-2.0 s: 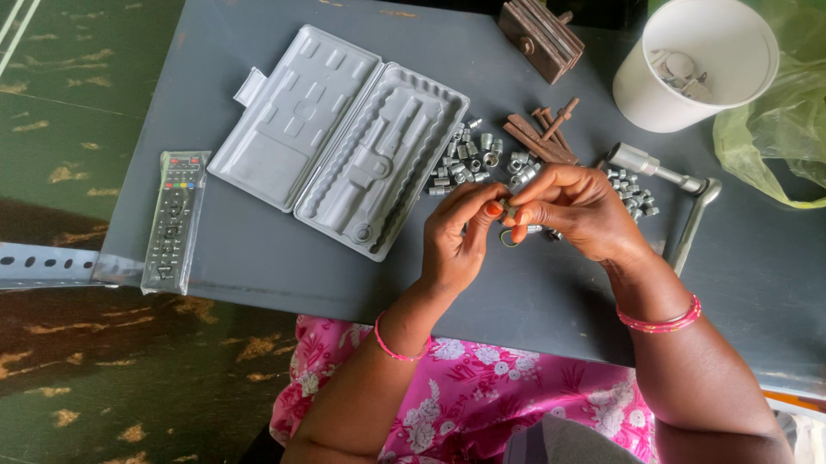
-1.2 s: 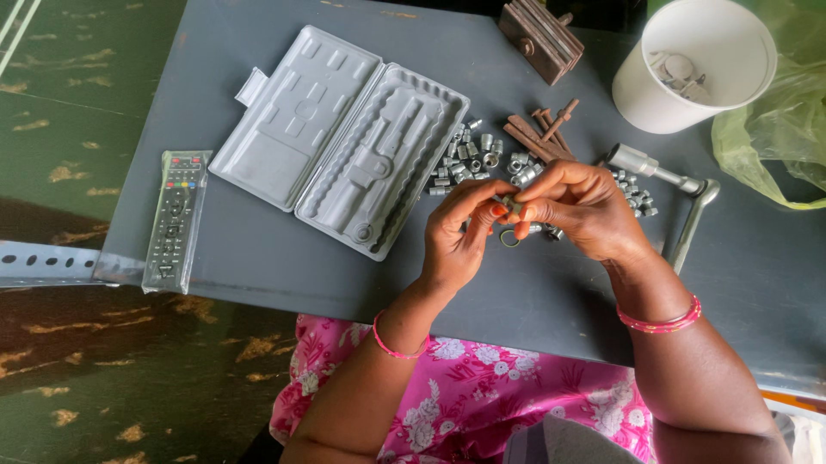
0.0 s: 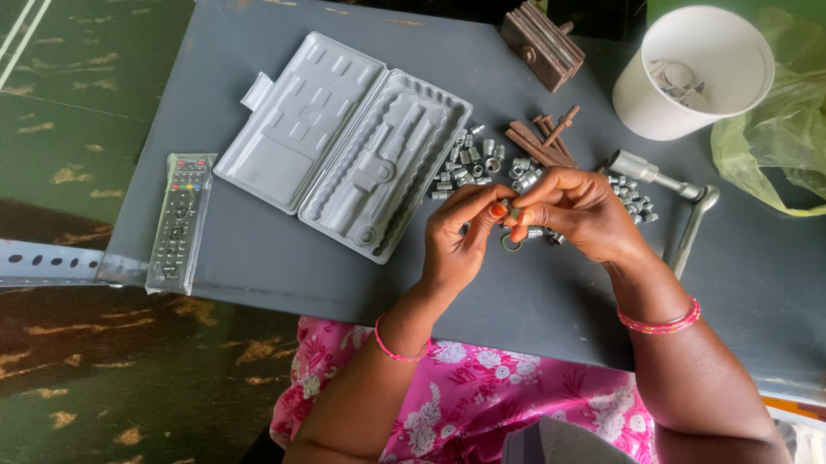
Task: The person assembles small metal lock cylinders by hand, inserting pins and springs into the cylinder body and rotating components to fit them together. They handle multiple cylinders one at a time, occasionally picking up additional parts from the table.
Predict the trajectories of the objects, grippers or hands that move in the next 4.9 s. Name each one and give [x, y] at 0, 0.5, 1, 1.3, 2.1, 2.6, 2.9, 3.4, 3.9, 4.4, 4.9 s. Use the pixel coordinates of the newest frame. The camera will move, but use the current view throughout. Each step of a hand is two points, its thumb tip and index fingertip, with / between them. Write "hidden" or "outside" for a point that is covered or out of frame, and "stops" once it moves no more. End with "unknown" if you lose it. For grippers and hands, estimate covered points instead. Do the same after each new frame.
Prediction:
small silver metal cylinder: [512, 211] [515, 202] [654, 210] [643, 235] hidden hidden hidden hidden hidden hidden hidden
small silver metal cylinder: hidden hidden hidden hidden hidden hidden [464, 184] [509, 188] [501, 192] stops
left hand: [498, 204]/[509, 193] [502, 199]/[512, 183] [483, 189]/[500, 181] [489, 191]/[507, 185] [383, 183]/[400, 167] [376, 182]/[395, 169] [393, 183]/[416, 172] [499, 194]/[502, 173] [491, 193]/[500, 185] [495, 194]/[496, 176] [487, 197]/[494, 176]
right hand: [525, 213]/[522, 208] [532, 205]/[526, 199] [668, 210]/[663, 200] [649, 240]/[656, 231] [556, 203]/[556, 190] [476, 199]/[465, 180] [477, 196]/[466, 174] [513, 200]/[514, 175] [506, 208]/[512, 180] [518, 193]/[501, 193] [518, 196]/[499, 187]

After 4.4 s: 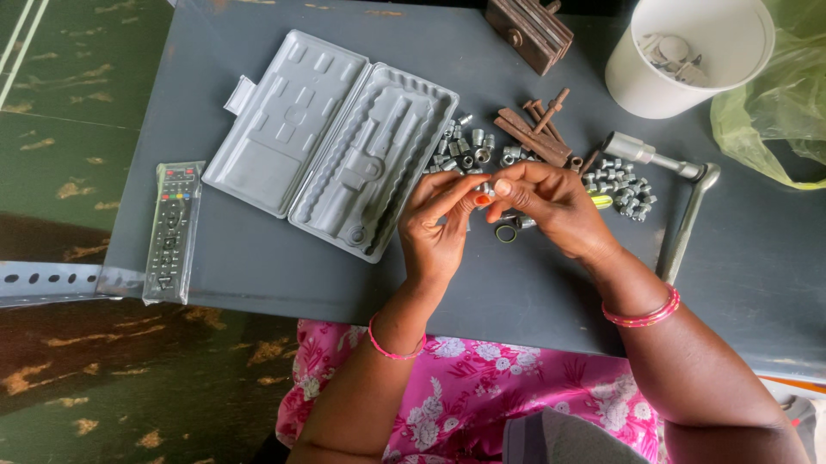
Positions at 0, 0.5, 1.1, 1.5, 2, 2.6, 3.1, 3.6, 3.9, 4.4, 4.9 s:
left hand: [480, 191]/[479, 173] [473, 194]/[477, 173] [473, 193]/[473, 175] [474, 191]/[473, 171] [475, 190]/[475, 173] [480, 190]/[486, 180] [484, 196]/[489, 182] [483, 199]/[489, 178] [481, 190]/[490, 182] [481, 192]/[488, 182] [489, 195]/[496, 182]
right hand: [503, 188]/[488, 188] [503, 191]/[484, 183] [505, 197]/[502, 176] [508, 192]/[497, 172] [504, 191]/[488, 183] [509, 198]/[496, 191] [513, 199]/[502, 193] [513, 197]/[504, 193] [507, 201]/[496, 198] [505, 203]/[494, 199] [517, 195]/[507, 192]

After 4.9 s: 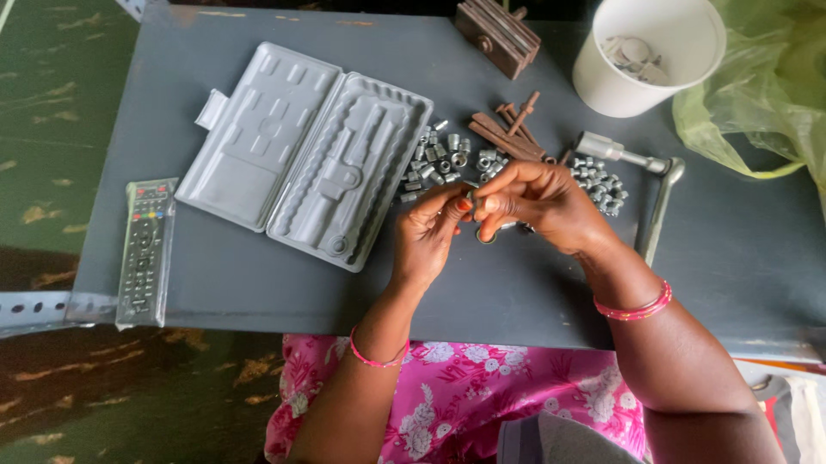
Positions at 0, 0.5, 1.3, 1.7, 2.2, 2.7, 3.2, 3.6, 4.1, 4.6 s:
small silver metal cylinder: [474, 201] [623, 166] [622, 187] hidden hidden hidden hidden hidden hidden hidden
small silver metal cylinder: hidden hidden hidden hidden hidden hidden [411, 179] [421, 183] [476, 181] [469, 191]
left hand: [467, 198]/[473, 185] [446, 188]/[469, 182] [442, 189]/[464, 186] [368, 187]/[405, 176] [311, 211]/[341, 176] [312, 213]/[341, 178] [317, 212]/[347, 178] [325, 206]/[357, 177] [473, 203]/[459, 176] [455, 198]/[454, 178]
right hand: [495, 197]/[485, 194] [637, 158]/[631, 156] [635, 184]/[630, 179] [621, 148]/[616, 140] [459, 198]/[445, 174] [421, 195]/[412, 181] [414, 195]/[411, 176] [420, 197]/[418, 177] [487, 190]/[481, 178] [480, 197]/[470, 180]

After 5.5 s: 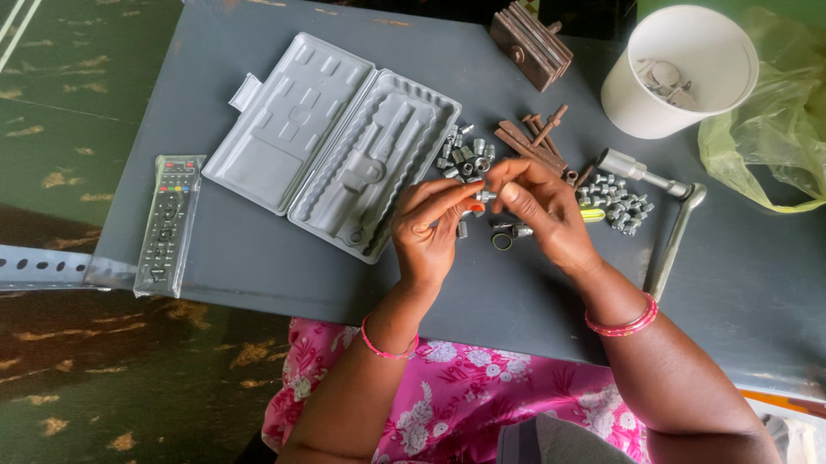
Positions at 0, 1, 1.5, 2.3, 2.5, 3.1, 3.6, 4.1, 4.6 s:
right hand: [509, 194]/[496, 185] [498, 204]/[485, 198] [502, 211]/[504, 187] [512, 201]/[506, 186] [506, 189]/[487, 197] [497, 207]/[493, 191] [498, 207]/[493, 191] [500, 208]/[501, 183] [508, 199]/[495, 190]

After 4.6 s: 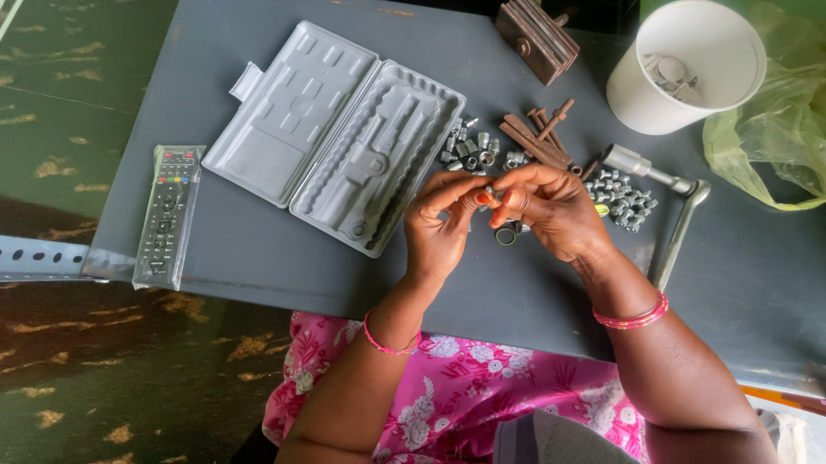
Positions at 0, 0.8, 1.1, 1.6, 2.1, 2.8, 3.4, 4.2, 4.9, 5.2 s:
small silver metal cylinder: [492, 193] [494, 208] [499, 201] [502, 200] [501, 201] [495, 203] [495, 197] [491, 205] [492, 206] [517, 197]
left hand: [482, 192]/[486, 179] [486, 194]/[489, 191] [490, 200]/[496, 186] [490, 197]/[497, 186] [489, 199]/[494, 184] [486, 192]/[491, 181] [481, 195]/[491, 180] [482, 196]/[493, 190] [478, 193]/[489, 188] [466, 186]/[482, 173]
right hand: [513, 194]/[501, 185] [509, 208]/[500, 202] [519, 199]/[510, 192] [521, 200]/[514, 194] [518, 200]/[512, 195] [511, 203]/[506, 197] [513, 202]/[508, 195] [506, 205]/[501, 198] [507, 203]/[495, 199] [532, 200]/[516, 186]

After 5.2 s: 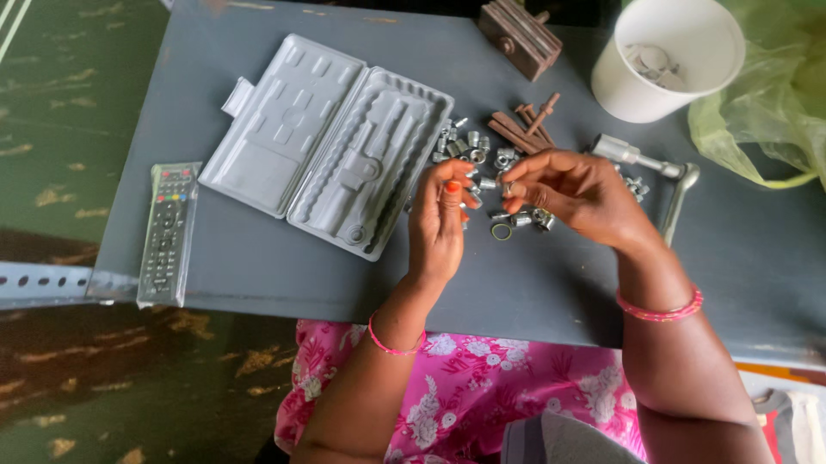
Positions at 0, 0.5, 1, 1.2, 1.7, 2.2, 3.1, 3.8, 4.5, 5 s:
small silver metal cylinder: [506, 188] [645, 206] [606, 236] [612, 228] hidden hidden hidden hidden hidden hidden
small silver metal cylinder: hidden hidden hidden hidden hidden [474, 131] [433, 156] [478, 185] stops
left hand: [454, 180]/[470, 167] [446, 184]/[467, 172] [448, 185]/[468, 175] [448, 186]/[469, 176] [354, 185]/[354, 161] [345, 188]/[340, 161] [415, 161]/[419, 145] [470, 185]/[481, 164] stops
right hand: [520, 190]/[504, 177] [660, 215]/[654, 199] [610, 246]/[614, 234] [621, 234]/[632, 227] [551, 208]/[553, 197] [482, 135]/[476, 123] [448, 174]/[447, 152] [489, 182]/[472, 190] [494, 190]/[481, 179] [489, 181]/[473, 191]

